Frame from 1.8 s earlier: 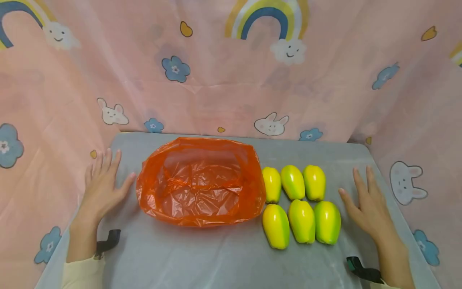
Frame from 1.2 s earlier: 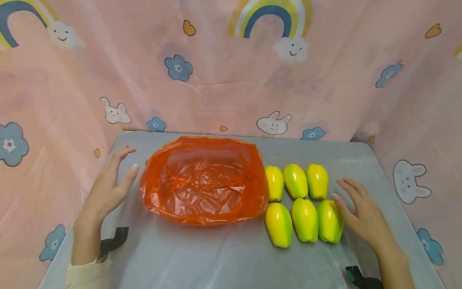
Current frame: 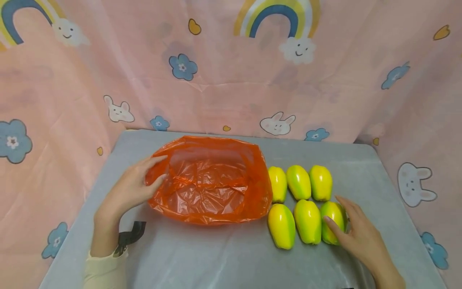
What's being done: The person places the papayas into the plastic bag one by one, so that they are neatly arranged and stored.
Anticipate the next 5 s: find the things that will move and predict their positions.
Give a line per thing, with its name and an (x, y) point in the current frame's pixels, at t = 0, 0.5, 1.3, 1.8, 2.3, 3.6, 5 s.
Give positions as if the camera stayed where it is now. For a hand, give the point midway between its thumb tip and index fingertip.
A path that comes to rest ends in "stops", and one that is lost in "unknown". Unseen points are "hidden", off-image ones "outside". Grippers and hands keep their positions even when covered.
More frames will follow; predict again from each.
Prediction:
yellow-green papaya: (334, 223) (334, 222) (337, 213) (323, 200) (303, 188) (246, 175) (199, 174)
right hand: (334, 206) (337, 209) (341, 202) (327, 189) (309, 180) (250, 166) (197, 169)

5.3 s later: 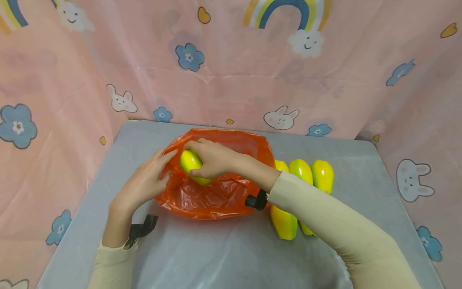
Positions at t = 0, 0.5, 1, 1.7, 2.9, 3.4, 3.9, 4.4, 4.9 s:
right hand: (194, 162) (191, 157) (192, 157) (194, 154) (201, 157) (206, 159) (228, 163) (251, 165) (265, 166)

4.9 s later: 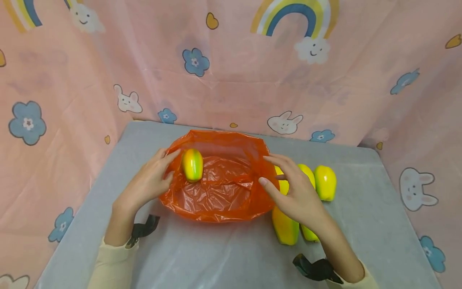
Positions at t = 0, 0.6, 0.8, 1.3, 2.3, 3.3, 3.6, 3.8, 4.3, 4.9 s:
yellow-green papaya: (309, 230) (309, 230) (309, 230) (309, 230) (309, 230) (309, 215) (310, 216) (312, 216) (315, 215) (316, 210)
right hand: (268, 170) (288, 178) (295, 182) (311, 190) (318, 202) (313, 206) (316, 206) (317, 207) (320, 206) (321, 201)

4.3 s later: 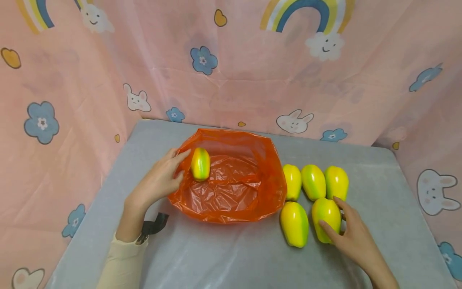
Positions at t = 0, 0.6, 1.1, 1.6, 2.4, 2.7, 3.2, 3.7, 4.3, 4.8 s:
yellow-green papaya: (326, 220) (327, 215) (319, 207) (315, 202) (305, 187) (302, 182) (290, 174) (269, 164) (245, 162) (235, 158)
right hand: (331, 208) (332, 204) (327, 194) (324, 189) (313, 176) (309, 171) (298, 161) (277, 154) (253, 150) (240, 147)

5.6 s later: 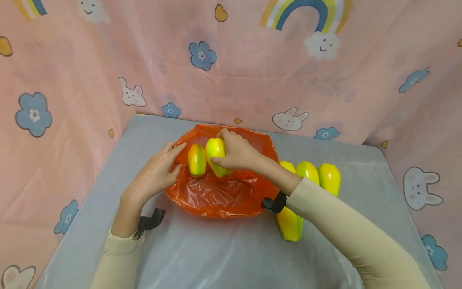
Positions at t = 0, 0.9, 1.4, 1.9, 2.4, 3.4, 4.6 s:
right hand: (221, 149) (221, 151) (223, 151) (222, 150) (225, 153) (231, 158) (295, 179)

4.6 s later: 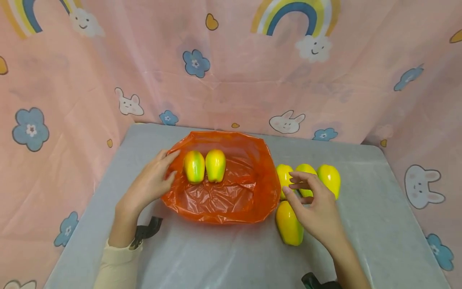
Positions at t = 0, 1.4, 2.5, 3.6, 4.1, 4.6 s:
yellow-green papaya: (289, 223) (289, 223) (288, 223) (292, 218) (294, 213) (297, 207)
right hand: (291, 182) (295, 209) (294, 212) (298, 205) (300, 201) (305, 195)

